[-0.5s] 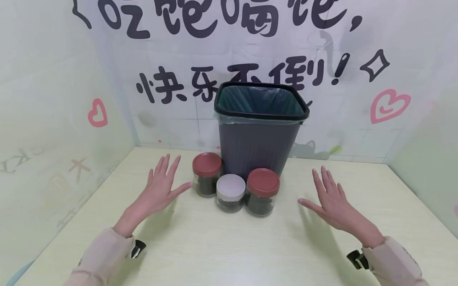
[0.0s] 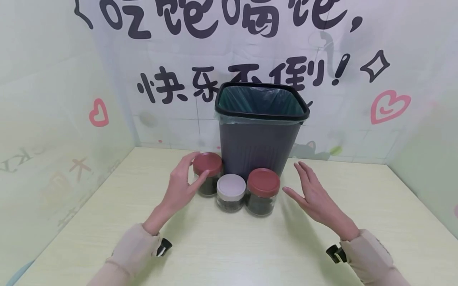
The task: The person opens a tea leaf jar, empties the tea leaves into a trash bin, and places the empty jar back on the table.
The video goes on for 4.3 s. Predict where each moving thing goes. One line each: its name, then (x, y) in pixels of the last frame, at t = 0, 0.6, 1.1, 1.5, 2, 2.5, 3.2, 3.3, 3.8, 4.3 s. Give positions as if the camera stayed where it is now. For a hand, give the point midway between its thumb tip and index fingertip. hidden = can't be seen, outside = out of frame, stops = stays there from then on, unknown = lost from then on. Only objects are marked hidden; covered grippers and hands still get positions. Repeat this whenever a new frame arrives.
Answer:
clear tea leaf jar: (261, 200) (261, 200) (260, 200) (261, 205) (262, 218) (260, 222) stops
red jar lid: (263, 181) (263, 181) (262, 181) (263, 186) (264, 199) (262, 203) stops
left hand: (198, 162) (234, 178) (248, 184) (252, 190) (255, 204) (255, 211) stops
right hand: (284, 177) (260, 175) (254, 179) (254, 186) (252, 200) (250, 202) stops

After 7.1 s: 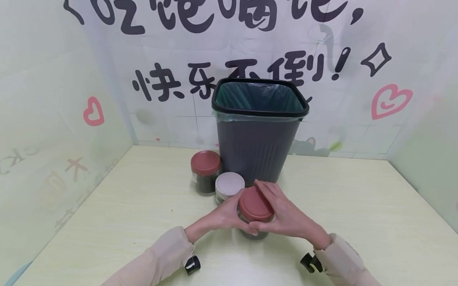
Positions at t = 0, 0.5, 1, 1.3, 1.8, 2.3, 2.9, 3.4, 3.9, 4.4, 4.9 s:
red jar lid: (256, 203) (255, 203) (256, 203) (255, 202) (256, 202) (256, 202) (257, 202) (257, 201) (268, 191) (283, 190) (287, 191)
right hand: (246, 201) (244, 204) (245, 203) (245, 202) (244, 203) (246, 201) (246, 203) (248, 201) (259, 190) (277, 190) (282, 192)

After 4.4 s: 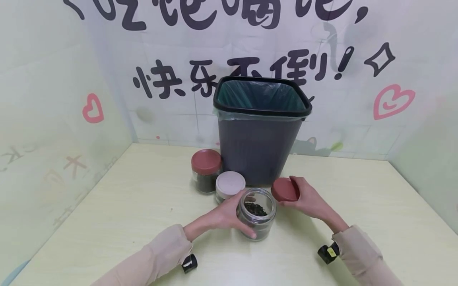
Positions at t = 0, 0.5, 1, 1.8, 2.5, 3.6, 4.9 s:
clear tea leaf jar: (256, 215) (257, 215) (256, 216) (254, 216) (226, 188) (194, 88) (225, 71)
left hand: (249, 211) (245, 216) (247, 218) (245, 219) (221, 189) (187, 93) (214, 66)
right hand: (278, 189) (283, 192) (280, 193) (286, 183) (304, 143) (294, 92) (292, 104)

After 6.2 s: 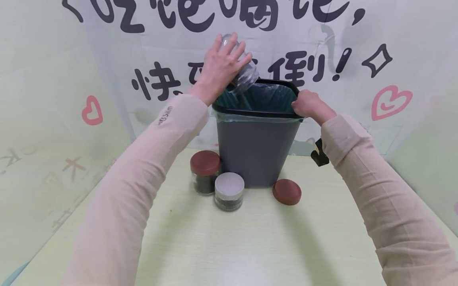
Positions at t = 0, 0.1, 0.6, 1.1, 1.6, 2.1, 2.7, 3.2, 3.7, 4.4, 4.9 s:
clear tea leaf jar: (238, 67) (239, 68) (243, 70) (243, 77) (243, 84) (241, 81) (241, 86) (238, 85) (240, 83) (245, 77) (244, 81)
left hand: (230, 63) (231, 65) (239, 67) (242, 77) (242, 87) (240, 81) (242, 85) (232, 78) (241, 82) (240, 73) (243, 83)

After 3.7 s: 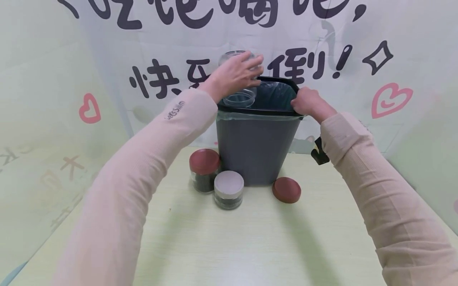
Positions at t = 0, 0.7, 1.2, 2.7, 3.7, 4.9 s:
clear tea leaf jar: (239, 80) (244, 74) (243, 79) (223, 57) (179, 92) (250, 177)
left hand: (240, 79) (239, 71) (242, 81) (213, 62) (178, 93) (245, 180)

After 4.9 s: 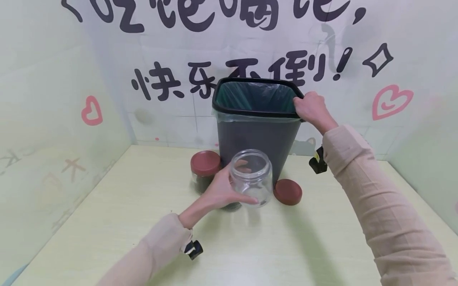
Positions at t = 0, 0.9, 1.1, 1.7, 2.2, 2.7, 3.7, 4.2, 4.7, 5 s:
clear tea leaf jar: (251, 179) (271, 201) (272, 201) (275, 199) (282, 197) (286, 193) (289, 187) stops
left hand: (246, 181) (261, 202) (261, 203) (265, 201) (270, 200) (273, 198) (274, 194) (275, 194) (266, 183) (252, 168)

